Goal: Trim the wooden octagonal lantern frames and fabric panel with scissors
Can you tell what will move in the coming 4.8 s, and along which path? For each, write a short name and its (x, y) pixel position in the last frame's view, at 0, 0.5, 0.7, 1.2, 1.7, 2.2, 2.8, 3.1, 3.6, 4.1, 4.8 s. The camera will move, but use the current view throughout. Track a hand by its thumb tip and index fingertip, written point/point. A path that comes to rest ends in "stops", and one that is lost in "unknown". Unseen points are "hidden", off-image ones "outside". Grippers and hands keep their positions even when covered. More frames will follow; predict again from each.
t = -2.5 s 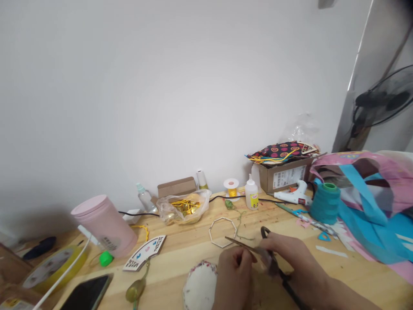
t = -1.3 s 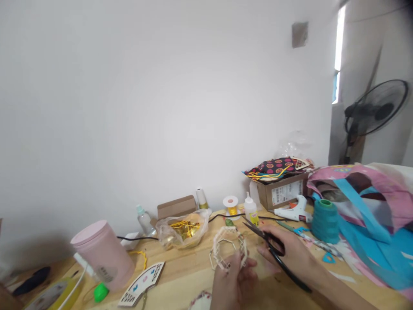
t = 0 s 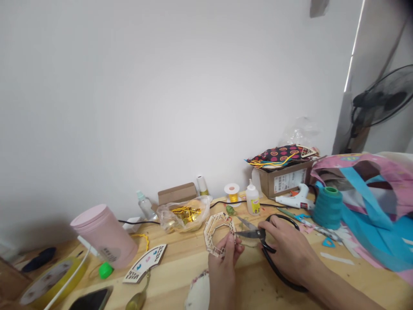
large black-handled scissors: (265, 238) (276, 225) (264, 238) (265, 240) (266, 243) (267, 239) (267, 242) (276, 241) (267, 238) (264, 243) (266, 246)
wooden octagonal lattice lantern frame: (220, 235) (222, 238) (218, 236) (220, 237) (223, 238) (219, 236) (221, 236) (222, 237) (225, 237) (225, 239) (227, 244)
left hand: (235, 236)/(239, 240) (236, 237)/(243, 248) (232, 236)/(239, 244) (233, 237)/(240, 243) (234, 237)/(242, 250) (234, 235)/(239, 240) (236, 235)/(241, 240) (237, 236)/(242, 244) (242, 239)/(245, 250) (244, 241)/(249, 249) (247, 245)/(251, 260)
right hand: (268, 240)/(259, 233) (267, 231)/(263, 221) (265, 242)/(258, 234) (269, 244)/(258, 236) (275, 246)/(259, 244) (276, 244)/(260, 235) (276, 245)/(259, 240) (264, 239)/(260, 240) (265, 243)/(259, 235) (263, 250)/(263, 244) (270, 248)/(266, 248)

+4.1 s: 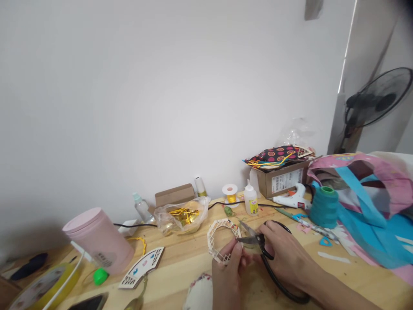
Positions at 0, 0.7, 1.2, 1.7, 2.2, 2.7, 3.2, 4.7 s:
large black-handled scissors: (263, 244) (265, 246) (277, 237) (282, 244) (276, 240) (275, 251) (273, 249) (276, 236)
wooden octagonal lattice lantern frame: (224, 241) (226, 246) (234, 247) (251, 253) (237, 249) (233, 248) (231, 247) (229, 251)
left hand: (243, 243)/(248, 250) (246, 247)/(251, 262) (253, 252)/(257, 261) (268, 272)/(273, 262) (256, 250)/(262, 257) (250, 247)/(252, 256) (250, 247)/(252, 256) (247, 252)/(255, 253)
right hand: (262, 251)/(262, 245) (269, 248)/(265, 248) (268, 238)/(268, 230) (265, 249)/(258, 230) (269, 245)/(265, 235) (283, 255)/(275, 252) (281, 253)/(273, 250) (271, 242)/(271, 235)

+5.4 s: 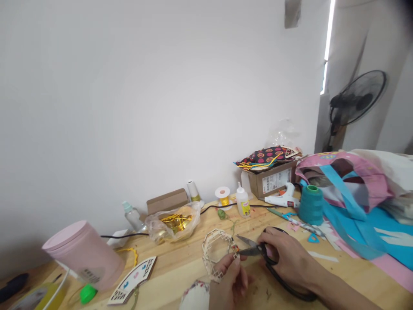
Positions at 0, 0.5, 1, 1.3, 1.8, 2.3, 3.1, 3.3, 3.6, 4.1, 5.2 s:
large black-handled scissors: (265, 251) (267, 252) (266, 252) (263, 250) (264, 252) (267, 241) (263, 252) (265, 243) (265, 253) (265, 255) (263, 240)
wooden octagonal lattice lantern frame: (220, 255) (220, 257) (218, 255) (218, 254) (219, 257) (224, 263) (219, 261) (220, 261) (221, 261) (224, 262) (220, 265)
left hand: (241, 255)/(246, 258) (241, 256)/(247, 261) (240, 255)/(245, 262) (239, 253)/(243, 257) (239, 253)/(244, 259) (245, 259)/(253, 265) (245, 259)/(255, 271) unknown
right hand: (274, 251)/(264, 254) (271, 251)/(264, 253) (272, 251)/(263, 253) (273, 251)/(263, 252) (271, 252)/(263, 255) (264, 243)/(263, 237) (271, 248)/(260, 251) (268, 242)/(261, 240) (269, 250)/(261, 253) (271, 252)/(263, 257) (269, 239)/(258, 236)

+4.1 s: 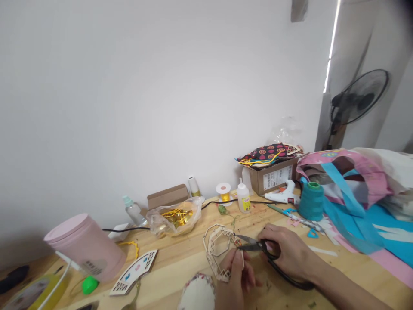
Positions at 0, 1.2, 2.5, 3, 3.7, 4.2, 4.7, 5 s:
large black-handled scissors: (265, 249) (263, 235) (260, 241) (258, 243) (263, 233) (268, 236) (267, 242) (264, 248)
wooden octagonal lattice lantern frame: (225, 255) (221, 258) (238, 249) (239, 255) (222, 245) (238, 250) (223, 247) (218, 247)
left hand: (240, 248)/(250, 260) (246, 254)/(258, 266) (252, 247)/(263, 267) (253, 250)/(262, 269) (237, 244)/(241, 236) (257, 262)/(262, 266) (243, 250)/(251, 263) (236, 248)/(244, 261)
right hand: (271, 246)/(263, 251) (269, 234)/(257, 231) (261, 241)/(251, 233) (260, 248)/(250, 242) (259, 239)/(257, 230) (250, 242)/(254, 229) (260, 251)/(260, 242) (268, 244)/(261, 249)

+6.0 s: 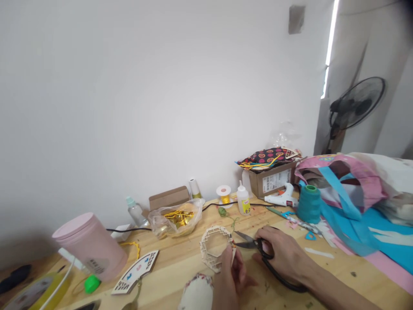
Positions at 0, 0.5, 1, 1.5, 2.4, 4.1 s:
large black-handled scissors: (261, 247) (262, 249) (262, 250) (262, 250) (262, 247) (274, 242)
wooden octagonal lattice lantern frame: (217, 250) (218, 251) (217, 250) (219, 251) (219, 255) (242, 259)
left hand: (235, 244)/(244, 261) (233, 246)/(243, 261) (232, 244)/(242, 260) (235, 244)/(245, 258) (235, 246)/(247, 260) (266, 267)/(260, 266)
right hand: (266, 252)/(262, 249) (268, 250)/(262, 251) (269, 248)/(261, 251) (268, 249)/(261, 250) (260, 251)/(259, 247) (257, 254)/(255, 238)

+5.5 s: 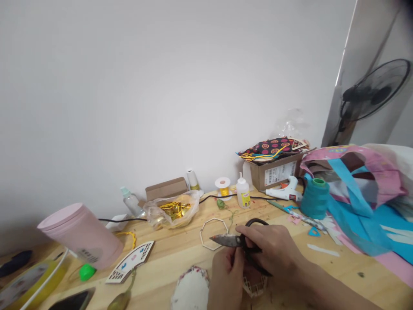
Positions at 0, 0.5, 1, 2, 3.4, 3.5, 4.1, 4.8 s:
large black-handled scissors: (243, 243) (252, 240) (258, 235) (266, 237) (271, 233) (271, 234) (268, 237) (270, 222)
wooden octagonal lattice lantern frame: (253, 274) (247, 269) (251, 266) (240, 261) (240, 260) (240, 261) (247, 262) (241, 252)
left hand: (242, 241)/(253, 253) (238, 238)/(247, 248) (235, 237)/(243, 242) (226, 234)/(234, 243) (226, 233)/(233, 250) (226, 233)/(234, 249) (236, 240)/(245, 252) (228, 237)/(239, 240)
right hand: (254, 245)/(236, 232) (250, 238)/(239, 233) (249, 233)/(243, 222) (265, 236)/(263, 233) (258, 233)/(260, 235) (257, 235)/(260, 236) (255, 251)/(252, 245) (263, 227)/(256, 220)

